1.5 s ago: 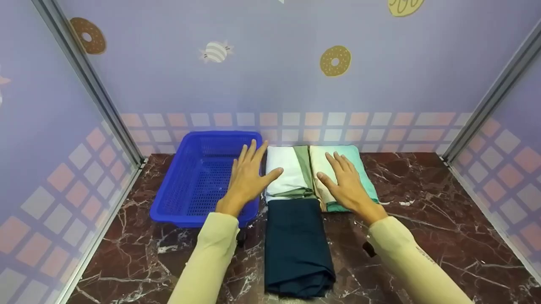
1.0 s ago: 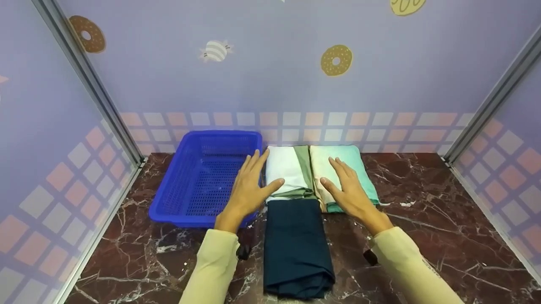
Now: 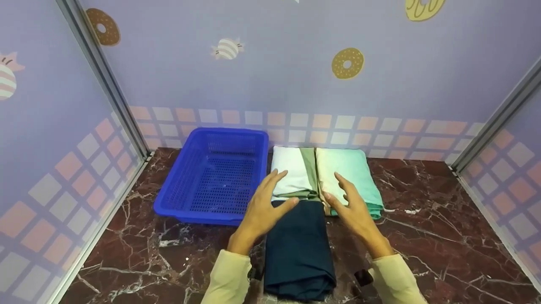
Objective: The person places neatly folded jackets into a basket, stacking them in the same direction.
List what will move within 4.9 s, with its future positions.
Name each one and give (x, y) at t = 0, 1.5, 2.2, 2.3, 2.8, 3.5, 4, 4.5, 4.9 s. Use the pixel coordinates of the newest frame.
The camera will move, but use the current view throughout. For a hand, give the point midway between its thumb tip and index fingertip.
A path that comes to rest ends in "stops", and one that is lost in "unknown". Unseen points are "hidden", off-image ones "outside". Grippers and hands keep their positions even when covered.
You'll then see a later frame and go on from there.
dark teal folded jacket: (299, 249) (299, 249) (299, 249) (299, 249) (300, 248) (300, 248) (305, 249) (309, 242) (312, 232)
left hand: (289, 181) (285, 207) (279, 211) (278, 212) (276, 215) (278, 217) (282, 219) (286, 213) (288, 209)
right hand: (328, 180) (321, 208) (313, 220) (312, 220) (310, 217) (311, 218) (313, 218) (320, 211) (325, 204)

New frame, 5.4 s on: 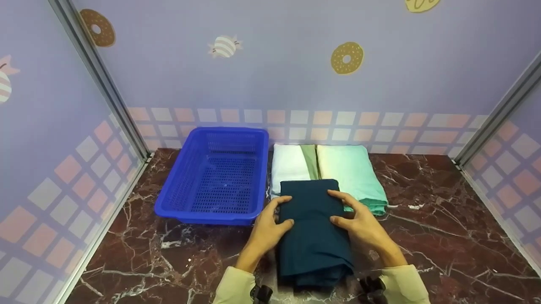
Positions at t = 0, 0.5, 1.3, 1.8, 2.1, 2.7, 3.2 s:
dark teal folded jacket: (314, 231) (314, 228) (301, 201) (291, 187) (283, 177) (260, 170) (242, 167)
left hand: (290, 205) (289, 201) (276, 174) (266, 157) (258, 150) (237, 142) (221, 140)
right hand: (326, 202) (327, 199) (317, 173) (309, 159) (301, 150) (281, 146) (262, 146)

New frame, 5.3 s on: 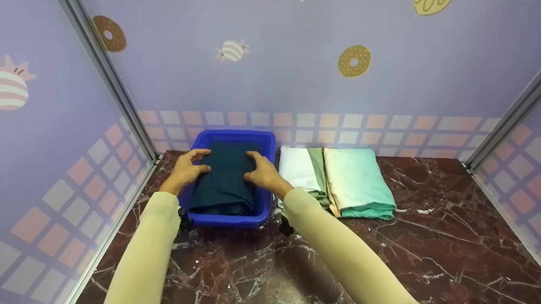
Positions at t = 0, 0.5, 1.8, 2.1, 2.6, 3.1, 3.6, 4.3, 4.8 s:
left hand: (207, 156) (206, 159) (230, 151) (243, 152) (258, 160) (274, 168) (286, 174) (303, 181) (296, 185)
right hand: (245, 161) (242, 164) (255, 157) (267, 159) (289, 162) (309, 167) (316, 172) (321, 176) (322, 179)

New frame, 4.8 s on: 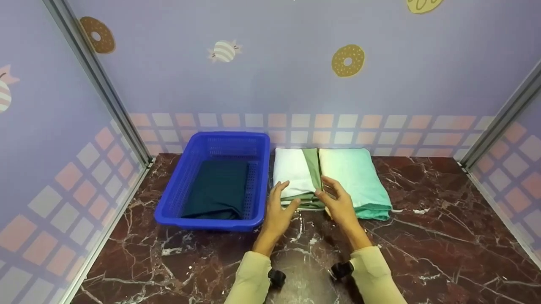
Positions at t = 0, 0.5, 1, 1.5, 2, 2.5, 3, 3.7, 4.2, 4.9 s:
white and green folded jacket: (298, 178) (298, 178) (298, 178) (296, 180) (299, 192) (298, 191) (299, 199) (303, 198) (315, 191) (313, 191)
right hand: (317, 180) (312, 186) (310, 189) (309, 191) (311, 198) (311, 192) (313, 190) (316, 186) (331, 180) (330, 180)

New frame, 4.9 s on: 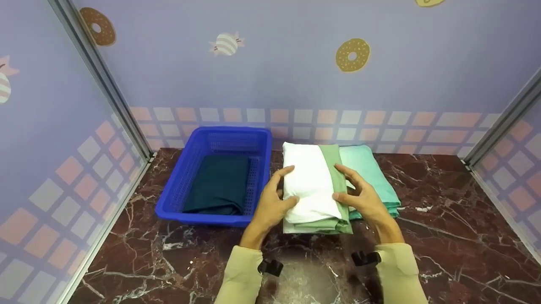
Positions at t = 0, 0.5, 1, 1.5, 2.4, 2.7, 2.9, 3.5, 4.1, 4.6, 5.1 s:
white and green folded jacket: (315, 187) (315, 188) (307, 185) (297, 182) (278, 178) (270, 176) (263, 175) (241, 171) (229, 170) (222, 172) (220, 174)
left hand: (293, 179) (289, 176) (281, 173) (271, 169) (251, 164) (242, 162) (236, 161) (213, 157) (203, 157) (196, 161) (194, 162)
right hand: (332, 176) (332, 176) (325, 174) (317, 171) (297, 167) (289, 165) (283, 164) (261, 161) (248, 161) (240, 166) (237, 169)

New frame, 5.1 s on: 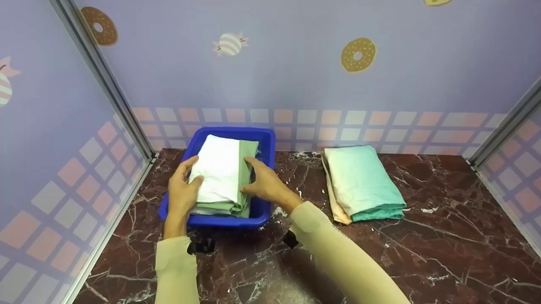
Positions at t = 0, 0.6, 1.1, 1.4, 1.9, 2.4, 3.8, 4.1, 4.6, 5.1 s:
left hand: (197, 164) (190, 161) (204, 158) (216, 156) (234, 156) (253, 157) (323, 162) (328, 161) (332, 170) (332, 178)
right hand: (241, 170) (237, 174) (243, 170) (255, 165) (278, 163) (300, 163) (349, 156) (357, 157) (366, 164) (366, 171)

